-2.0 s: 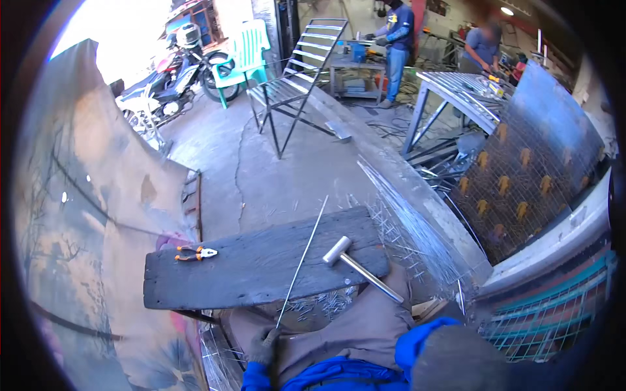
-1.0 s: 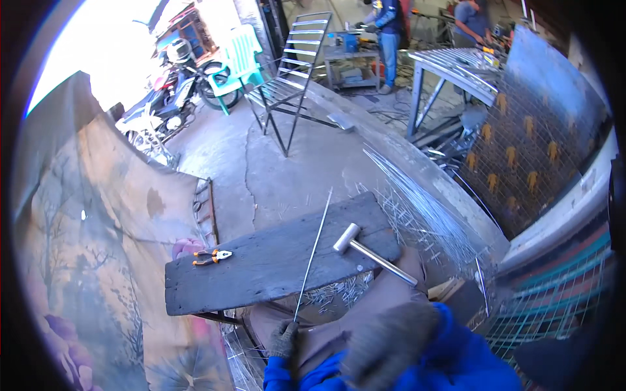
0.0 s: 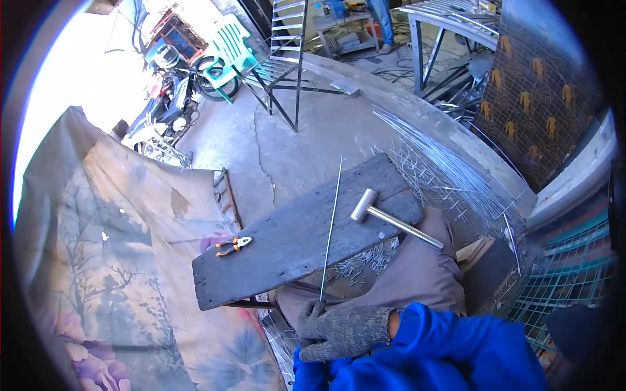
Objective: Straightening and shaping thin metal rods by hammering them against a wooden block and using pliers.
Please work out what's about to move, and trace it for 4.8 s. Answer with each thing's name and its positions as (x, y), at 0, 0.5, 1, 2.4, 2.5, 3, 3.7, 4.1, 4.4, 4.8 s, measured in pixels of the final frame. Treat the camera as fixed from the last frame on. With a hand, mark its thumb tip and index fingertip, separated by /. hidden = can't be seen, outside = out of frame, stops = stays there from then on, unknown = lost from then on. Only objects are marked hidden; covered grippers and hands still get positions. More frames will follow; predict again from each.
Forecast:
thin metal rod: (331, 230) (331, 229) (337, 239) (353, 233) (352, 231) (350, 212) (359, 214) stops
steel hammer: (387, 218) (387, 218) (387, 218) (385, 207) (385, 207) (392, 210) (392, 213) (372, 216) (384, 205) (377, 205)
left hand: (318, 307)/(324, 305) (319, 304)/(324, 302) (339, 299)/(342, 297) (356, 266)/(366, 264) (359, 269)/(367, 269) (357, 279)/(360, 279) (361, 280)/(363, 280) stops
right hand: (309, 358)/(311, 340) (322, 352)/(312, 346) (387, 254)/(389, 240) (400, 224)/(406, 213) (401, 224)/(408, 213) (408, 233)/(416, 220) (408, 240)/(406, 246) (387, 239)/(387, 243) (396, 242)/(395, 236) (392, 238)/(393, 233)

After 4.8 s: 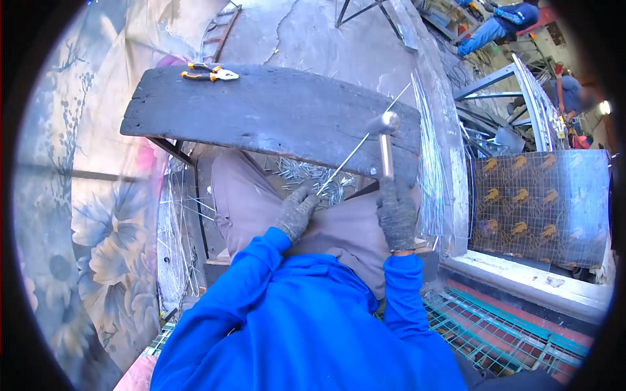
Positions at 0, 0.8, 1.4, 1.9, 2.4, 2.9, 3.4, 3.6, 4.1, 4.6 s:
thin metal rod: (364, 140) (362, 140) (359, 143) (356, 147) (356, 150) (356, 148) (367, 149) (372, 146) (360, 140) (363, 141)
steel hammer: (385, 146) (362, 148) (393, 129) (409, 117) (406, 122) (384, 147) (378, 158) (379, 158) (378, 157) (392, 147)
left hand: (317, 199)/(317, 201) (314, 203)/(314, 206) (311, 204)/(311, 205) (308, 211)/(306, 209) (302, 213)/(301, 212) (304, 211)/(304, 211) (357, 176)/(367, 179) (359, 169)/(371, 172) (325, 207)/(325, 212) (326, 214)/(325, 219)
right hand: (384, 184)/(383, 180) (363, 182)/(366, 175) (386, 168)/(383, 171) (400, 154)/(394, 159) (395, 165)/(394, 165) (377, 185)/(380, 178) (366, 199)/(367, 189) (370, 193)/(369, 191) (366, 196)/(367, 191) (378, 191)/(377, 187)

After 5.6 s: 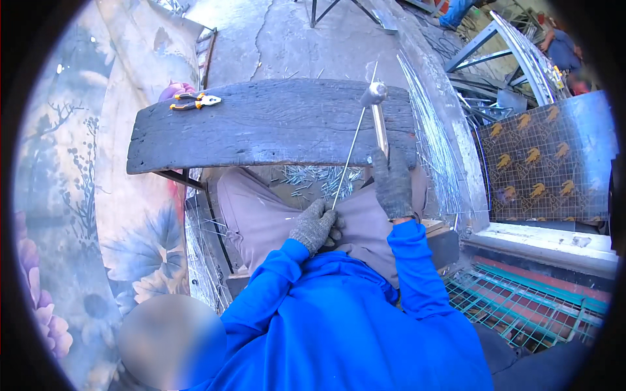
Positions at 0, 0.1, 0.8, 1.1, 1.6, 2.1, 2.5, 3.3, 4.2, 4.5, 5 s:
thin metal rod: (355, 135) (355, 136) (355, 138) (356, 138) (359, 140) (357, 159) (382, 143) (354, 146) (351, 133) stops
steel hammer: (378, 116) (369, 124) (369, 111) (370, 107) (380, 102) (385, 136) (389, 139) (384, 140) (391, 109) (368, 113) (371, 115)
left hand: (333, 213)/(334, 217) (332, 214)/(332, 218) (332, 217)/(332, 220) (335, 214)/(334, 219) (337, 217)/(336, 222) (344, 214)/(351, 215) (364, 165)/(388, 168) (344, 218)/(344, 217) (329, 210)/(333, 216) stops
right hand: (373, 158)/(381, 151) (375, 155)/(380, 151) (373, 144)/(379, 139) (373, 139)/(383, 135) (374, 140)/(385, 132) (379, 179)/(381, 168) (374, 178)/(375, 166) (375, 171)/(373, 168) (375, 157)/(387, 146) (370, 149)/(373, 153) (365, 157)/(370, 149)

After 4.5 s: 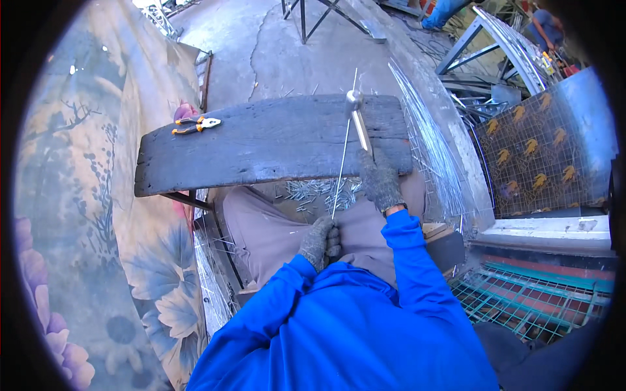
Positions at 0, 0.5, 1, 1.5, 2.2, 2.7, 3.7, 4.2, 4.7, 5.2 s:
thin metal rod: (345, 144) (346, 141) (344, 155) (354, 127) (355, 145) (349, 140) (348, 137) (349, 151) (201, 114) (227, 59)
steel hammer: (358, 121) (361, 123) (371, 135) (374, 137) (374, 138) (375, 138) (363, 139) (380, 150) (372, 148) (375, 148)
left hand: (331, 218)/(333, 224) (332, 218)/(333, 224) (338, 185)/(354, 184) (342, 138)/(360, 136) (361, 207)/(369, 203) (350, 209)/(353, 209) (349, 207)/(351, 209) (350, 225)/(352, 215) (59, 154)/(70, 113) (269, 81)/(271, 83)
right hand: (362, 155)/(366, 159) (359, 164)/(364, 155) (370, 185)/(369, 162) (366, 179)/(367, 164) (370, 181)/(371, 164) (370, 180)/(368, 164) (372, 181)/(369, 166) (372, 198)/(373, 178) (367, 184)/(372, 182) (369, 191)/(373, 180)

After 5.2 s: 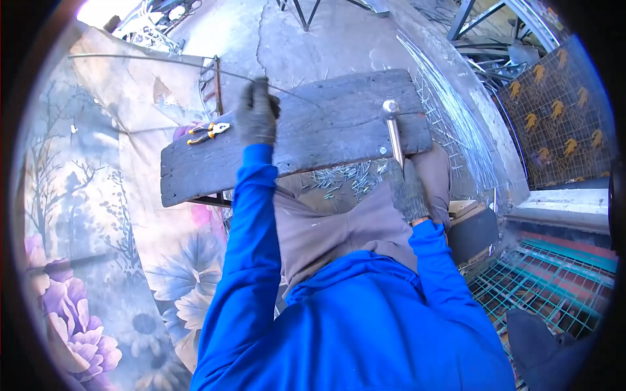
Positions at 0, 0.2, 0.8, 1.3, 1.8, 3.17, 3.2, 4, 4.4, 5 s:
thin metal rod: (217, 69) (266, 81) (344, 135) (345, 144) (332, 133) (339, 140) (342, 141) (312, 146) (327, 152) (326, 155)
left hand: (265, 81)/(269, 82) (289, 91)/(291, 91) (349, 174)/(360, 177) (340, 180)/(361, 177) (314, 160)/(337, 140) (332, 169)/(350, 164) (333, 171)/(351, 166) (302, 231)/(304, 235) (288, 237)/(290, 236) (286, 238)/(287, 237)

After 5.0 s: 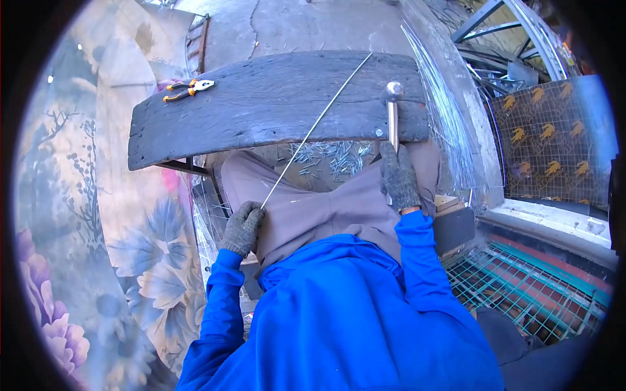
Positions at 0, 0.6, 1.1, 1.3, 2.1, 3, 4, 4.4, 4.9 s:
steel hammer: (392, 113) (384, 94) (368, 84) (368, 89) (374, 81) (383, 79) (388, 71) (386, 73) (388, 62)
left hand: (260, 212)/(261, 211) (258, 215)/(261, 218) (263, 215)/(264, 217) (265, 217)/(263, 215) (266, 223)/(265, 217) (263, 224)/(261, 220) (264, 222)/(261, 217) (263, 224)/(261, 219) (259, 226)/(258, 221)
right hand: (379, 171)/(383, 147) (378, 142)/(384, 133) (372, 125)/(378, 126) (373, 128)/(382, 127) (379, 132)/(387, 128) (387, 123)/(392, 118) (389, 109)/(396, 105) (394, 101)/(399, 100) (390, 97)/(397, 96)

